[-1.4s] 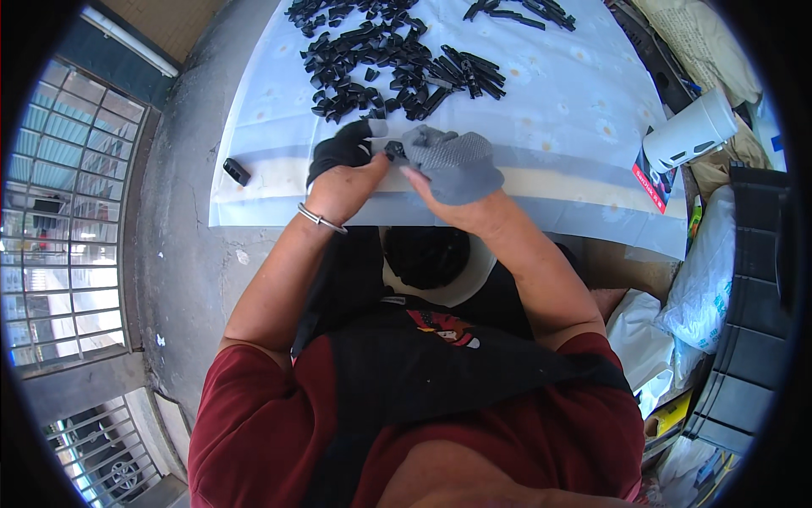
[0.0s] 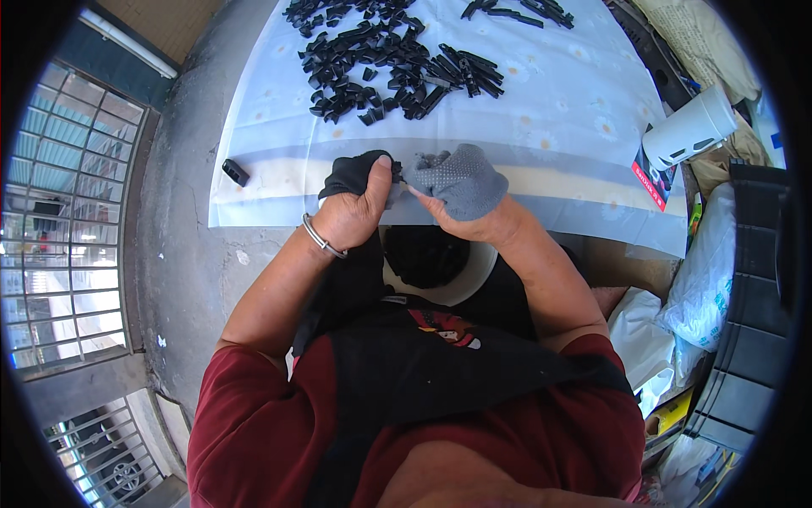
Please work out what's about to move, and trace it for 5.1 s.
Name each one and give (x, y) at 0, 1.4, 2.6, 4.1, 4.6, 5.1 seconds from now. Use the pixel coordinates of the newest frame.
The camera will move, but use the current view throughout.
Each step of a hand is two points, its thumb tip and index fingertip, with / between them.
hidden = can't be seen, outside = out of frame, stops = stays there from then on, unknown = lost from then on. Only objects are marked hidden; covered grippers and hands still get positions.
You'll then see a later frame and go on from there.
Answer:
long black plastic clip: hidden (421, 126) (400, 160) hidden hidden hidden
left hand: (388, 157)/(387, 180) (374, 141)/(378, 123) (375, 140)/(384, 169) (377, 138)/(376, 114) (361, 139)/(359, 121) (357, 127)/(354, 116)
right hand: (418, 190)/(411, 177) (450, 135)/(436, 120) (423, 179)/(428, 160) (467, 134)/(465, 116) (460, 154)/(447, 133) (437, 151)/(438, 128)

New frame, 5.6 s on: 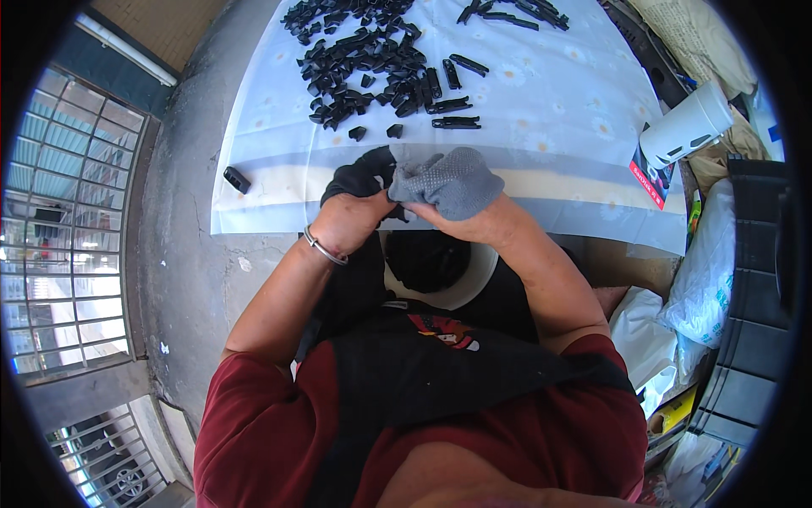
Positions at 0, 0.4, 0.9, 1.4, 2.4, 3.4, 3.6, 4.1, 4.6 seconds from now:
long black plastic clip: (396, 210) (396, 194) (395, 175) hidden hidden hidden hidden hidden hidden
long black plastic clip: (455, 123) (455, 123) (455, 123) (455, 123) (405, 174) hidden hidden hidden hidden
long black plastic clip: (450, 105) (450, 105) (450, 105) (450, 105) (450, 105) (445, 107) (434, 121) (390, 166) (405, 174)
left hand: (404, 186)/(407, 162) (401, 184)/(399, 171) (376, 152)/(390, 183) (390, 176)/(381, 186) (396, 161)/(404, 177) (355, 131)/(346, 123) (356, 138)/(355, 124) (397, 164)/(405, 161) (393, 155)/(409, 161)
right hand: (410, 202)/(403, 176) (413, 200)/(407, 179) (423, 197)/(414, 175) (409, 209)/(407, 192) (404, 188)/(404, 164) (461, 113)/(455, 98) (450, 127)/(447, 112) (404, 181)/(403, 163) (411, 186)/(406, 168)

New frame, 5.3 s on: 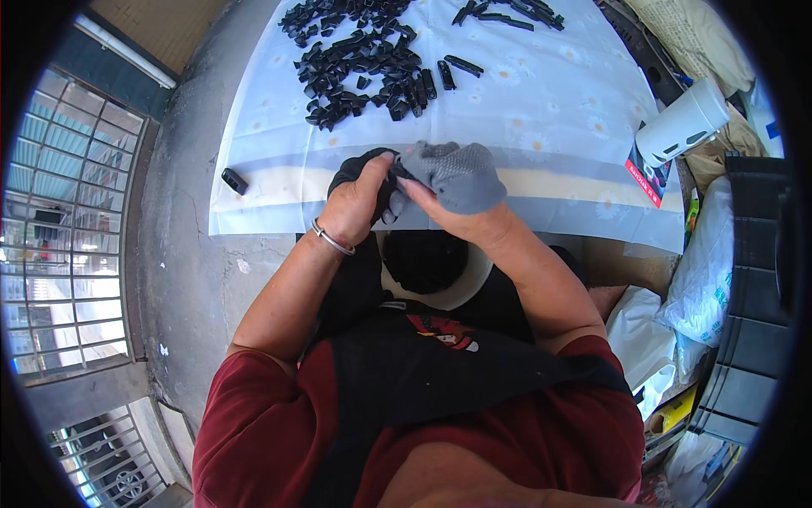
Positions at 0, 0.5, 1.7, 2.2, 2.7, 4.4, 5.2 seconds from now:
long black plastic clip: (403, 171) (400, 166) (399, 218) hidden hidden hidden hidden
long black plastic clip: (428, 84) (428, 84) (428, 84) (436, 131) hidden (389, 174) (387, 179)
long black plastic clip: (445, 75) (445, 75) (445, 75) (437, 93) (441, 99) stops
left hand: (390, 160)/(400, 165) (376, 146)/(388, 178) (386, 179)/(374, 184) (391, 122)/(389, 111) (363, 125)/(363, 108) (366, 153)/(381, 182) (375, 164)/(380, 192)
right hand: (406, 186)/(404, 164) (421, 187)/(424, 171) (421, 204)/(411, 185) (461, 122)/(435, 111) (452, 150)/(441, 139) (412, 194)/(418, 177) (409, 202)/(401, 185)

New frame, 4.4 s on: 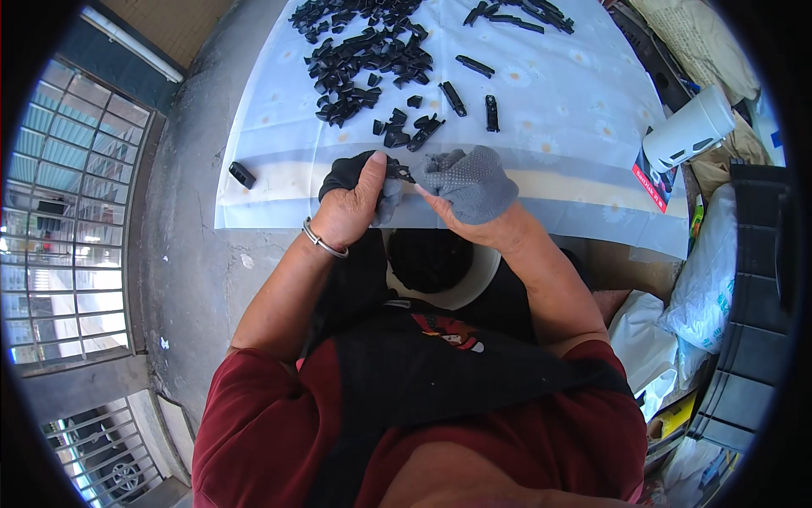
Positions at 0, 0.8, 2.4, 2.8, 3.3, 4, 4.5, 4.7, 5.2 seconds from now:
long black plastic clip: (425, 132) (425, 132) (418, 163) (414, 158) (402, 173) hidden hidden hidden hidden
long black plastic clip: (491, 113) (491, 113) (491, 113) (491, 113) (491, 113) (491, 113) (491, 118) (472, 107) (420, 173)
left hand: (378, 150)/(391, 180) (387, 162)/(390, 190) (393, 169)/(392, 151) (377, 148)/(396, 167) (387, 147)/(393, 177) (394, 160)/(395, 183) (387, 133)/(376, 124) (388, 138)/(386, 128) (404, 174)/(392, 149)
right hand: (423, 193)/(428, 176) (418, 201)/(411, 183) (409, 168)/(407, 143) (417, 183)/(419, 160) (421, 196)/(416, 181) (419, 204)/(407, 190) (474, 118)/(488, 104) (478, 121)/(485, 107) (425, 176)/(419, 155)

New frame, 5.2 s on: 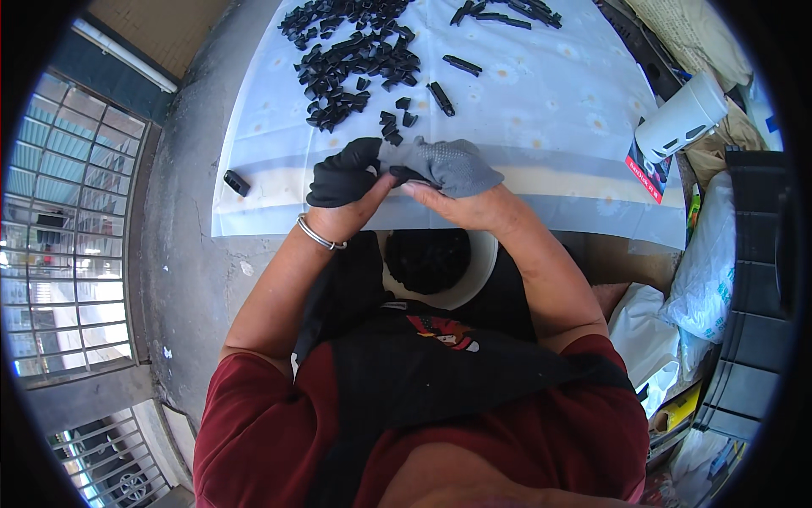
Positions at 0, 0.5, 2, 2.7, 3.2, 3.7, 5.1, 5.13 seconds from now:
long black plastic clip: (441, 99) (441, 99) (439, 89) (412, 131) (393, 207) (392, 166) hidden hidden
long black plastic clip: (409, 174) (405, 162) (406, 220) hidden hidden hidden hidden hidden
left hand: (393, 176)/(380, 151) (369, 154)/(391, 175) (395, 185)/(384, 182) (378, 165)/(383, 152) (393, 203)/(393, 194) (367, 152)/(382, 179) (383, 122)/(387, 112) (385, 124)/(389, 115)
right hand: (414, 177)/(407, 156) (411, 187)/(414, 166) (460, 114)/(442, 103) (431, 147)/(426, 129) (410, 203)/(398, 180) (411, 183)/(413, 163) (418, 60)/(417, 46) (409, 60)/(408, 45)

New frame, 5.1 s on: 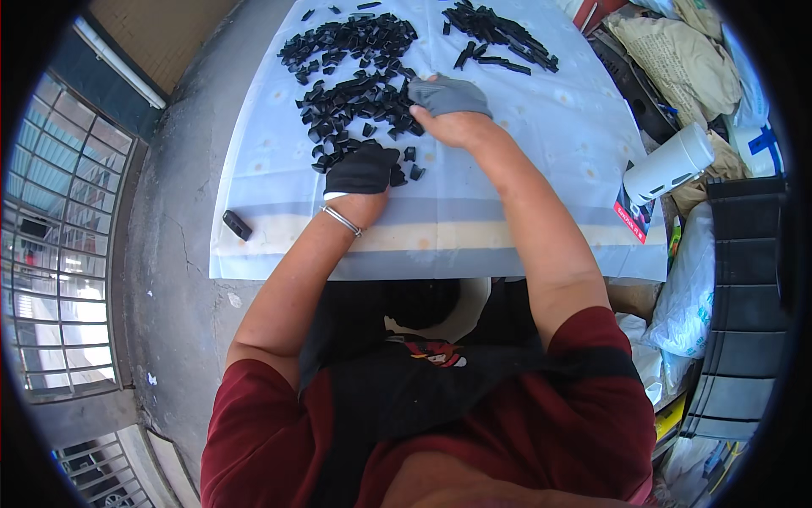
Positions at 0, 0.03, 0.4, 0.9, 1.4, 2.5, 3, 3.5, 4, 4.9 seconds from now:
long black plastic clip: hidden hidden (430, 116) (455, 189) (409, 213) (390, 235) hidden hidden hidden hidden
left hand: (386, 169)/(390, 158) (388, 171)/(392, 161) (380, 181)/(388, 169) (366, 204)/(360, 200) (376, 232)/(385, 240) (373, 234)/(381, 249) (392, 192)/(389, 175) (387, 186)/(389, 174) (391, 221)/(400, 211) (389, 223)/(390, 238)
right hand: (421, 105)/(421, 90) (412, 105)/(411, 88) (441, 136)/(444, 125) (482, 182)/(483, 171) (423, 233)/(422, 216) (407, 265)/(395, 251) (444, 145)/(446, 136) (437, 151)/(436, 131) (401, 242)/(395, 224) (407, 254)/(404, 241)

